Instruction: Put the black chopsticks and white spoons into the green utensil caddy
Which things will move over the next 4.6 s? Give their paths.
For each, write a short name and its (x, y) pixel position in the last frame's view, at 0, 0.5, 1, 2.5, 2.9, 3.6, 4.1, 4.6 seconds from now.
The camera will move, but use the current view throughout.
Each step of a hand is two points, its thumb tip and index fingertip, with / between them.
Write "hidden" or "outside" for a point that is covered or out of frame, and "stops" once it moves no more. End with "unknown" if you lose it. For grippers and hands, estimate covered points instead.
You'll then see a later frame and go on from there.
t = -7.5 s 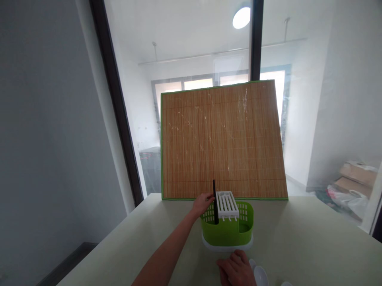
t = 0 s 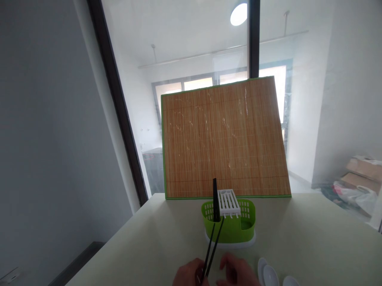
pair of black chopsticks: hidden (225, 252) (221, 259) (209, 197) (212, 200) (212, 201) hidden hidden
white spoon: (262, 269) (262, 269) (262, 269) (262, 269) (262, 269) hidden hidden (242, 265)

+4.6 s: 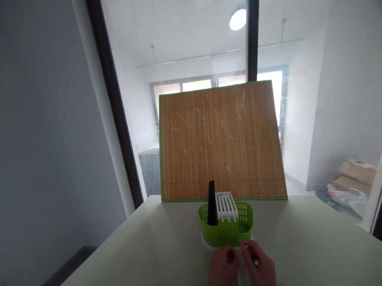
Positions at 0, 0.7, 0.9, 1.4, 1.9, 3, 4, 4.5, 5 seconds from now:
white spoon: (240, 270) (222, 260) (210, 238) (206, 206) stops
white spoon: (269, 281) (269, 281) (269, 281) (269, 281) (269, 281) hidden (213, 255) (206, 206) (206, 208)
left hand: (238, 254)/(238, 260) (216, 256)/(219, 256) (203, 233)/(204, 231) (201, 198)/(200, 201) (202, 202)/(201, 203) unknown
right hand: (242, 249)/(241, 245) (224, 275)/(225, 279) (225, 270)/(220, 263) (224, 266)/(221, 265) (224, 266)/(221, 267) (250, 242)/(248, 239) (222, 285)/(220, 281) (221, 284)/(216, 278) outside/(215, 284)

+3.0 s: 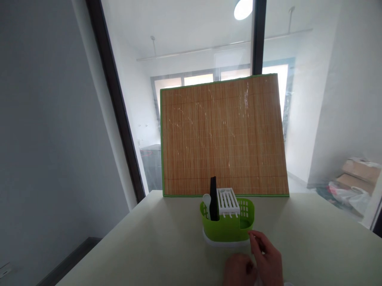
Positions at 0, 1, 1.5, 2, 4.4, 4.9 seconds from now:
white spoon: hidden (214, 250) (208, 202) stops
white spoon: (286, 284) (286, 284) (286, 284) (286, 284) (223, 261) (209, 218)
right hand: (251, 238)/(249, 235) (222, 277)/(220, 274) (222, 276)/(217, 271) (222, 279)/(216, 276) (218, 271)/(223, 279) (223, 260)/(220, 253)

